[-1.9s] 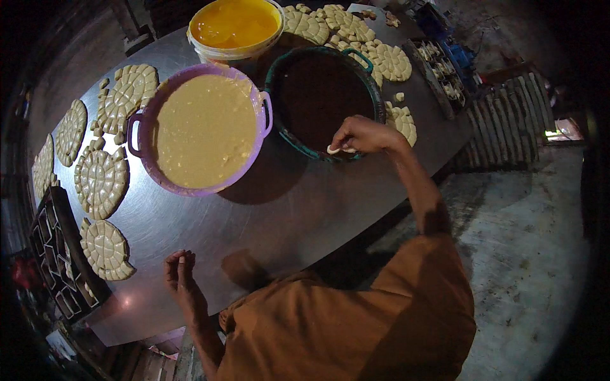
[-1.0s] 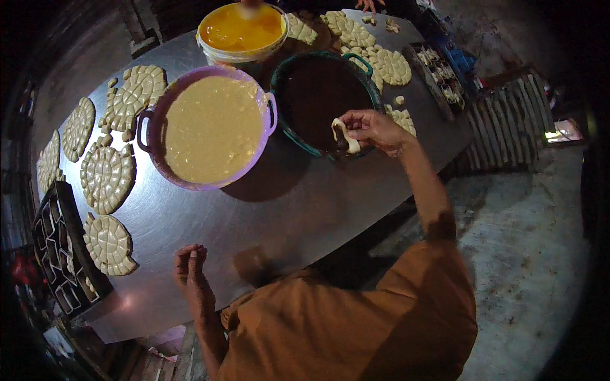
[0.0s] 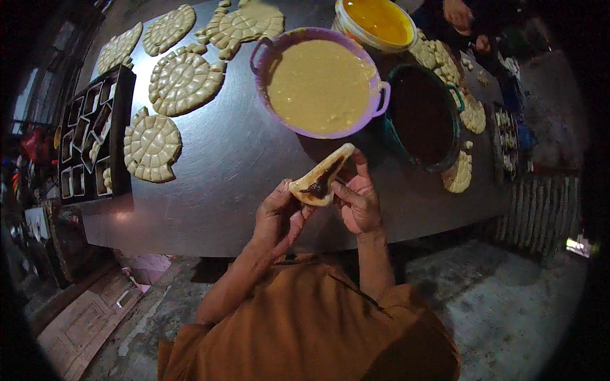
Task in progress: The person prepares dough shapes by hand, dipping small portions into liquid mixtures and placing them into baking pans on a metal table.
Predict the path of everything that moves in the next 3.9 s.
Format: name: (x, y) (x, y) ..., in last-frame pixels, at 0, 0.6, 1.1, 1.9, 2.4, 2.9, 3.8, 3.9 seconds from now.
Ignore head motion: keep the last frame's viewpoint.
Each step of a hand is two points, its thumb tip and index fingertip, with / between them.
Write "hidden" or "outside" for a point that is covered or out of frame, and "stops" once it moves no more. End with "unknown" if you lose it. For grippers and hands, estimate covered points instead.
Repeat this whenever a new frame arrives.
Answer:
dough piece with chocolate filling: (319, 179) (272, 178) (273, 203) (249, 199) (261, 223) (246, 209) (250, 195) (250, 195)
left hand: (285, 182)/(299, 185) (275, 187)/(263, 170) (259, 212)/(268, 197) (239, 201)/(241, 186) (251, 223)/(262, 214) (250, 200)/(257, 189) (252, 203)/(251, 187) (252, 202)/(251, 186)
right hand: (336, 185)/(347, 147) (298, 199)/(279, 192) (292, 199)/(277, 185) (276, 210)/(262, 205) (276, 222)/(272, 209) (263, 202)/(249, 192) (263, 194)/(265, 186) (263, 194)/(266, 187)

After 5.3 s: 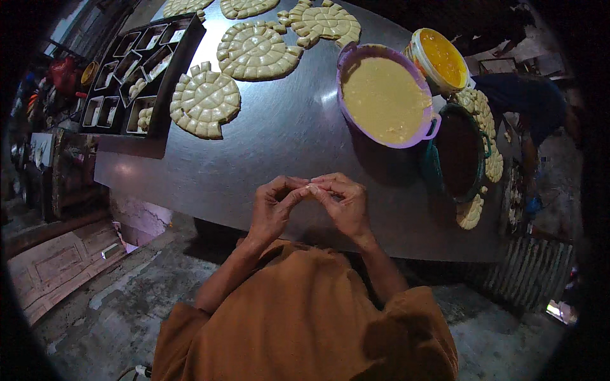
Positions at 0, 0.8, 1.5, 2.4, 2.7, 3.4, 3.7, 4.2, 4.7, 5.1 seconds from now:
dough piece with chocolate filling: (312, 188) (289, 180) (286, 175) stops
dough piece with yellow filling: hidden hidden (214, 135) hidden hidden hidden (389, 195) (457, 75) (440, 83) (449, 83)
left hand: (306, 190)/(307, 188) (265, 178)/(253, 157) (212, 138)/(210, 138) (344, 218)/(341, 206) (383, 223)/(383, 216) (375, 183)/(382, 182) (407, 189)/(412, 185) (337, 186)/(339, 187) (332, 176)/(332, 178) (328, 173)/(328, 175)
right hand: (314, 189)/(314, 183) (298, 190)/(294, 173) (309, 184)/(317, 172) (329, 202)/(328, 189) (371, 212)/(365, 202) (351, 205)/(350, 192) (393, 191)/(386, 178) (464, 83)/(456, 73) (449, 85)/(437, 80) (451, 83)/(440, 79)

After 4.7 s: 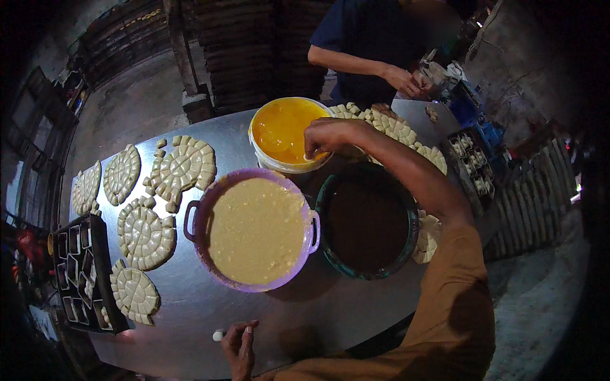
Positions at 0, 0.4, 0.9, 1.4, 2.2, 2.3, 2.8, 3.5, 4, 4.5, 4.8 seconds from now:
dough piece with yellow filling: (311, 156) (321, 148) (301, 165) (246, 330) (233, 353) (232, 354) (222, 350) (224, 370) (215, 360) (218, 356) (214, 360)
left hand: (247, 329)/(251, 327) (241, 331)/(245, 329) (242, 331)/(250, 325) (243, 345)/(257, 329) (215, 354)/(222, 351) (215, 354)/(222, 350) (217, 352)/(217, 343) (211, 361)/(221, 354) (212, 360)/(216, 347) (214, 361)/(214, 349) (209, 356)/(216, 347)
right hand: (321, 151)/(306, 156) (321, 147)/(309, 150) (307, 166)/(283, 158) (256, 346)/(239, 302) (243, 358)/(241, 324) (241, 359)/(238, 326) (241, 356)/(222, 354) (237, 365)/(226, 363) (224, 369)/(213, 365) (228, 358)/(224, 351) (225, 369)/(210, 369)

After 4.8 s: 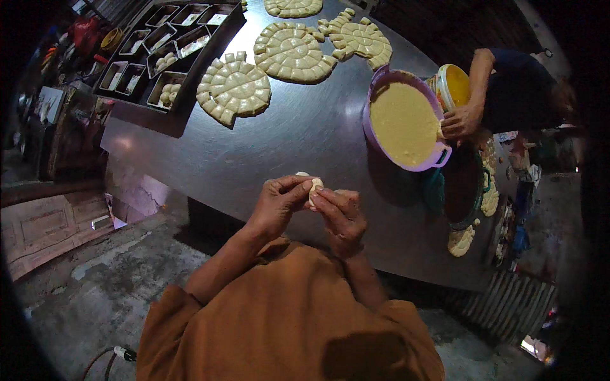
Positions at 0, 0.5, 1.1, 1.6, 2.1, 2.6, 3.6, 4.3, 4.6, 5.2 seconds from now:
dough piece with yellow filling: (315, 190) (308, 206) (298, 204) (301, 187) stops
dough piece with cream filling: hidden hidden hidden (226, 116) (285, 169) (332, 164) (406, 158) (416, 165) (375, 181) (332, 200)
left hand: (308, 184)/(316, 181) (303, 212)/(306, 207) (292, 200)/(286, 174) (231, 119)/(223, 118) (285, 176)/(284, 172) (352, 222)/(354, 212) (297, 178)/(301, 179) (309, 181)/(314, 182) (356, 187)/(365, 187) (314, 194)/(321, 193)
right hand: (316, 207)/(316, 194) (310, 208)/(312, 204) (303, 209)/(304, 197) (301, 196)/(305, 185) (287, 166)/(282, 162) (334, 217)/(322, 210) (414, 165)/(405, 159) (420, 170)/(410, 161) (384, 188)/(379, 154) (346, 204)/(342, 181)

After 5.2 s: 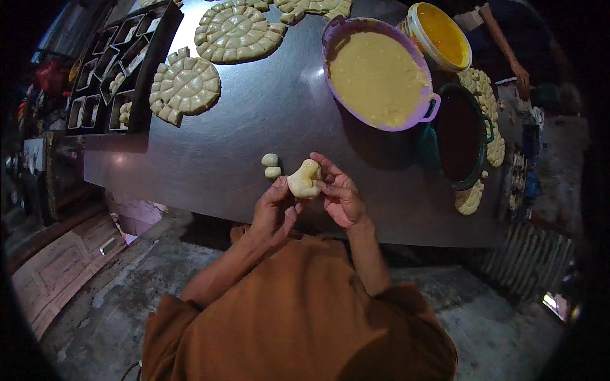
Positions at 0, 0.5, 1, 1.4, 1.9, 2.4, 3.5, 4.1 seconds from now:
dough piece with cream filling: (305, 180) (297, 178) (303, 191) (297, 200) (304, 181) (308, 174) (287, 211) (273, 198)
left hand: (282, 179)/(292, 175) (282, 167)/(288, 167) (301, 192)/(301, 186) (293, 183)/(301, 187) (293, 179)/(303, 175) (302, 179)/(306, 165) (290, 215)/(292, 210) (275, 201)/(268, 166)
right hand: (321, 183)/(314, 156) (312, 188)/(308, 174) (312, 197)/(311, 182) (312, 202)/(308, 191) (307, 195)/(306, 181) (314, 176)/(316, 170) (293, 209)/(292, 203) (279, 194)/(279, 178)

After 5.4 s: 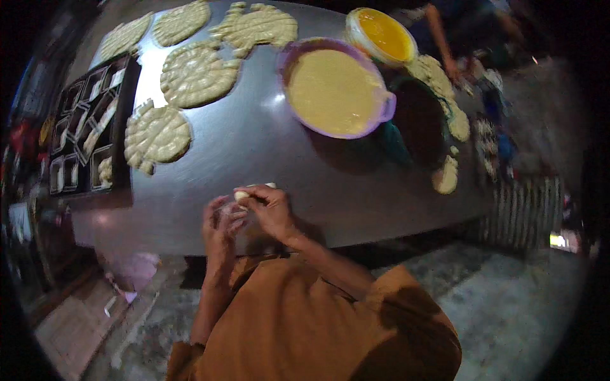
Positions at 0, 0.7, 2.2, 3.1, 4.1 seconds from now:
dough piece with chocolate filling: (242, 197) hidden (411, 161) (405, 157) (367, 188)
left hand: (225, 207)/(226, 199) (385, 228)/(376, 224) (334, 193)/(332, 193) (339, 199)/(337, 200) (353, 193)/(362, 195)
right hand: (242, 202)/(238, 190) (367, 236)/(350, 224) (416, 164)/(410, 160) (415, 169)/(406, 160) (376, 205)/(372, 164)

